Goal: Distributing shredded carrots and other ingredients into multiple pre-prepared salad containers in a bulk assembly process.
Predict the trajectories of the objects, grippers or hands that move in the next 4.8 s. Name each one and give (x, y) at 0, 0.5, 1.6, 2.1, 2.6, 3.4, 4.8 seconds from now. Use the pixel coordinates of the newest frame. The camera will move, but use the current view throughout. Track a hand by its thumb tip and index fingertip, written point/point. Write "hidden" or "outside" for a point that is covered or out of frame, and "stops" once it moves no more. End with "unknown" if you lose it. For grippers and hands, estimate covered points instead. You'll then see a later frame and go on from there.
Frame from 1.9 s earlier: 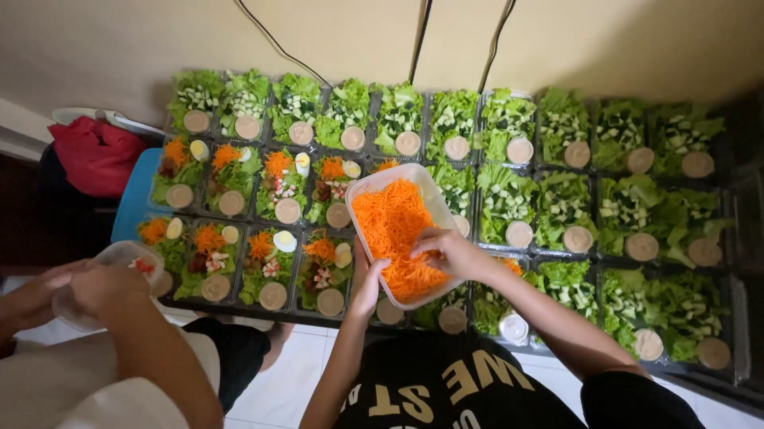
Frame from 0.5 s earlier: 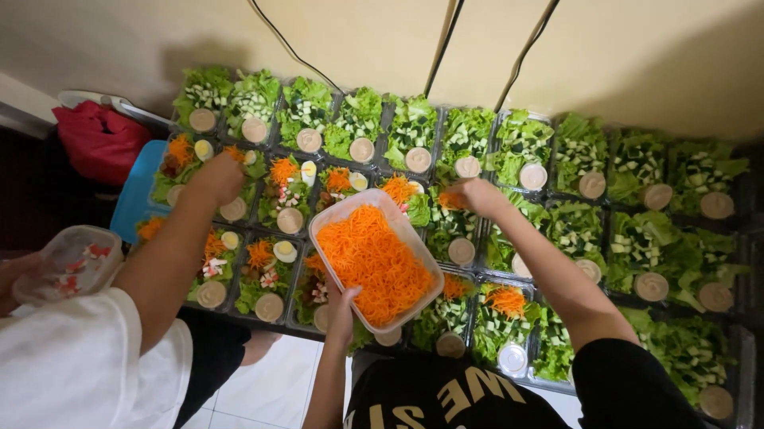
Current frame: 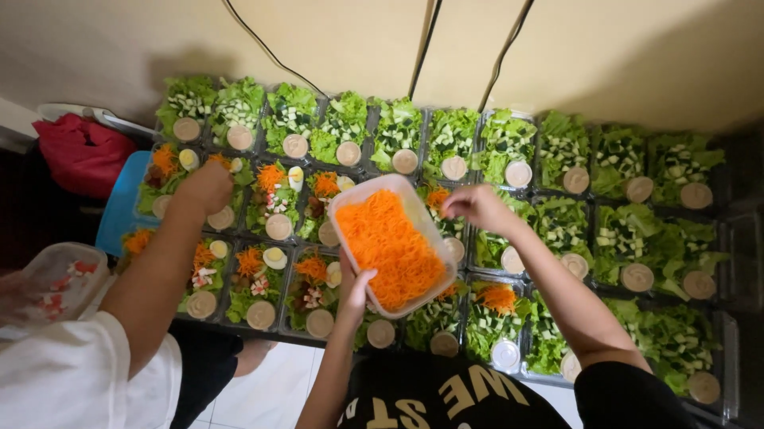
plastic tub of shredded carrots: (392, 244) (439, 232) (441, 228) (422, 231) (424, 234) (441, 264) (466, 373)
pinch of shredded carrot: hidden (448, 259) (508, 201) (495, 206) (495, 207) (506, 207) (506, 207)
pinch of shredded carrot: hidden hidden hidden hidden hidden (431, 289) (557, 306)
left hand: (377, 257)/(344, 235) (437, 244)/(395, 214) (436, 238)/(396, 214) (420, 239)/(375, 216) (422, 242)/(378, 217) (436, 281)/(391, 245) (466, 420)/(418, 372)
right hand: (445, 215)/(439, 214) (455, 267)/(437, 264) (513, 204)/(502, 202) (493, 217)/(488, 213) (494, 213)/(490, 212) (428, 322)/(421, 295) (564, 316)/(551, 313)

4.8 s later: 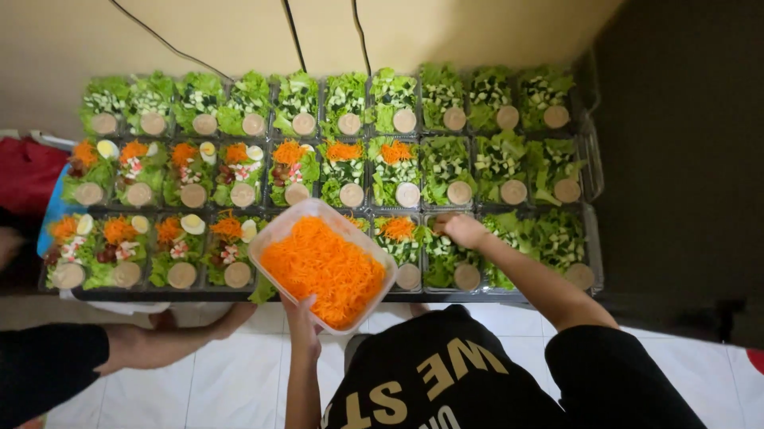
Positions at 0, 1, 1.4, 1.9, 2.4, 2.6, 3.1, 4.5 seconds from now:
plastic tub of shredded carrots: (322, 265) (362, 247) (422, 231) (458, 230) (467, 224) (466, 224) (430, 225) (433, 195)
pinch of shredded carrot: hidden hidden hidden (439, 261) (465, 243) (486, 240) (502, 224) (507, 221)
left hand: (315, 296)/(285, 273) (352, 256)/(313, 246) (413, 242)/(374, 221) (451, 233)/(412, 213) (464, 227)/(423, 208) (461, 227)/(422, 208) (423, 233)/(387, 219) (429, 199)/(392, 186)
right hand: (446, 232)/(436, 232) (460, 221)/(455, 218) (405, 291)/(395, 271) (443, 276)/(430, 263) (471, 255)/(453, 246) (492, 247)/(475, 234) (503, 237)/(496, 233) (443, 225)/(435, 218)

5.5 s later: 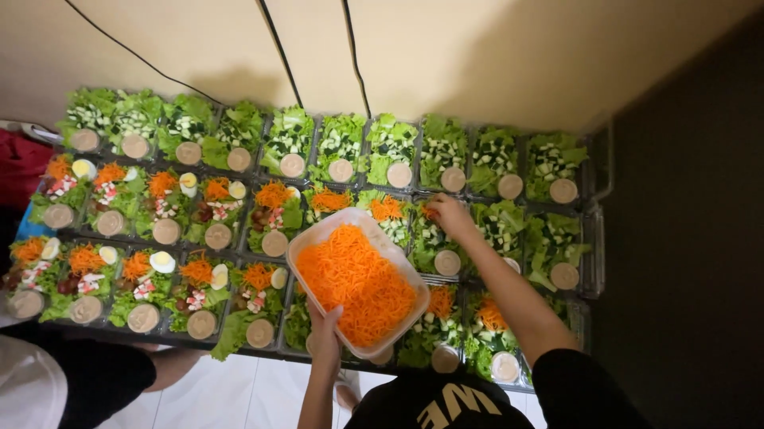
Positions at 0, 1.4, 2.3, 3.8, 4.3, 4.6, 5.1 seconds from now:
plastic tub of shredded carrots: (357, 281) (430, 289) (415, 285) (453, 289) (448, 283) (436, 279) (443, 281)
pinch of shredded carrot: hidden (428, 282) (487, 218) (499, 221) stops
pinch of shredded carrot: hidden hidden hidden (453, 291) (552, 225) (538, 226) (549, 231)
left hand: (338, 307)/(313, 283) (415, 303)/(378, 271) (413, 288)/(367, 264) (450, 293)/(408, 257) (442, 288)/(401, 252) (429, 284)/(389, 258) (438, 283)/(395, 256)
right hand: (434, 212)/(426, 208) (429, 294)/(418, 287) (491, 224)/(484, 219) (457, 309)/(454, 309) (558, 233)/(552, 231) (538, 231)/(534, 227) (566, 236)/(554, 225)

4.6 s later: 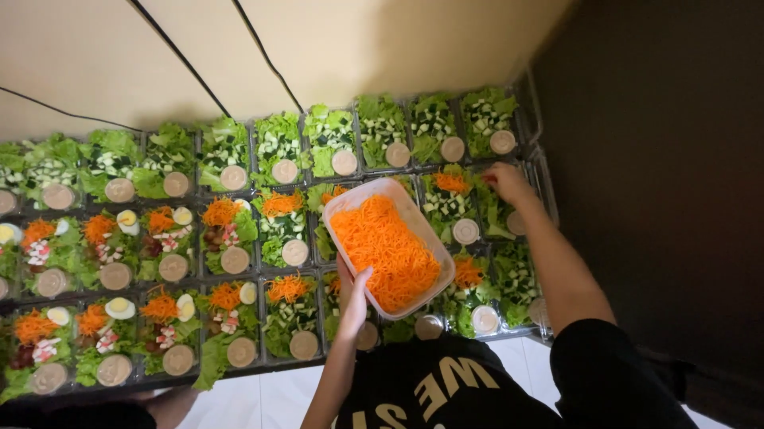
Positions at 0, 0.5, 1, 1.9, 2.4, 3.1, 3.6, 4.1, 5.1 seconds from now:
plastic tub of shredded carrots: (388, 247) (394, 247) (392, 251) (398, 337) (406, 319) (374, 320) (366, 319) (376, 312) (427, 205)
pinch of shredded carrot: hidden hidden hidden (410, 332) (448, 307) (522, 264) (507, 277) hidden hidden
left hand: (380, 252)/(341, 239) (386, 249)/(346, 235) (376, 256)/(337, 235) (395, 348)/(358, 306) (384, 330)/(356, 297) (362, 333)/(327, 304) (354, 332)/(321, 303) (357, 325)/(323, 296) (421, 202)/(379, 186)
right hand: (487, 182)/(483, 179) (509, 179)/(496, 172) (462, 206)/(455, 193) (405, 342)/(399, 326) (452, 314)/(455, 296) (525, 269)/(523, 258) (512, 291)/(505, 275) (494, 284)/(481, 273) (417, 199)/(407, 182)

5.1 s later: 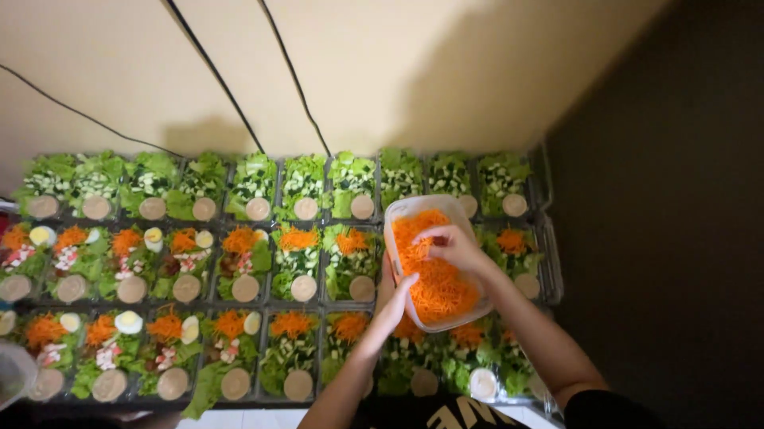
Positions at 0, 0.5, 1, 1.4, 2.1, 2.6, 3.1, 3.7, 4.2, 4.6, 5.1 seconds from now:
plastic tub of shredded carrots: (436, 262) (438, 229) (420, 229) (422, 227) (433, 198) (423, 199) (391, 213) (382, 215) (385, 216) (384, 215) (388, 220)
pinch of shredded carrot: (421, 245) (512, 150) (505, 151) (495, 153) (496, 149) (496, 149) (496, 149) (496, 149) (496, 154) (496, 157) (500, 161)
pinch of shredded carrot: hidden hidden hidden hidden (415, 215) (422, 218) (447, 160) stops
left hand: (430, 260)/(393, 237) (419, 236)/(397, 218) (402, 237)/(373, 227) (404, 235)/(375, 226) (426, 203)/(387, 196) (415, 205)/(379, 200) (384, 217)/(348, 217) (373, 221)/(339, 223) (377, 219)/(341, 221) (377, 220)/(342, 219) (382, 231)/(345, 230)
right hand: (426, 253)/(419, 235) (516, 151)/(508, 149) (519, 156)/(501, 142) (521, 159)/(497, 159) (418, 220)/(408, 211) (431, 214)/(413, 211) (455, 155)/(440, 147) (461, 158)/(456, 152) (469, 150)/(466, 145) (509, 153)/(503, 152) (396, 231)/(383, 199)

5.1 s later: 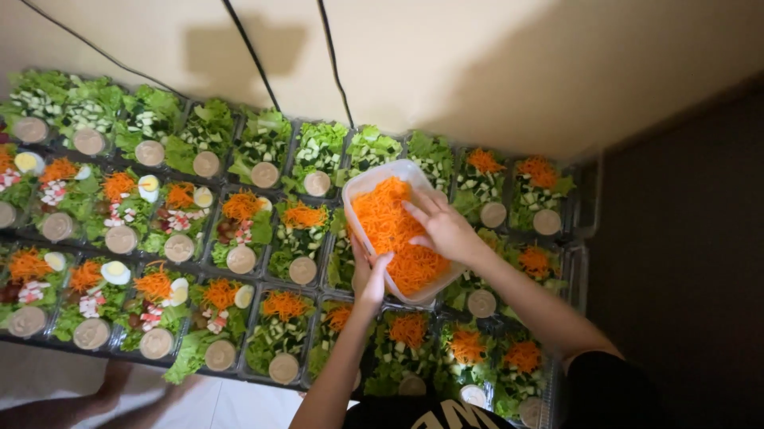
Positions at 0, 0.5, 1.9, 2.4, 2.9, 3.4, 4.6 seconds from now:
plastic tub of shredded carrots: (403, 231) (399, 231) (372, 230) (345, 228) (309, 215) (291, 218) (193, 283)
pinch of shredded carrot: hidden (414, 229) (432, 149) stops
pinch of shredded carrot: hidden hidden hidden (316, 222) (336, 129) (337, 131) (238, 187)
left hand: (394, 246)/(353, 231) (386, 247)/(346, 230) (359, 247)/(320, 231) (332, 238)/(297, 225) (286, 232)/(263, 225) (266, 236)/(246, 224) (159, 298)/(157, 272)
right hand: (410, 243)/(402, 204) (412, 235)/(401, 226) (349, 227)/(340, 190) (341, 220)/(328, 214) (361, 131)/(348, 131) (368, 143)/(355, 137) (206, 273)/(207, 256)

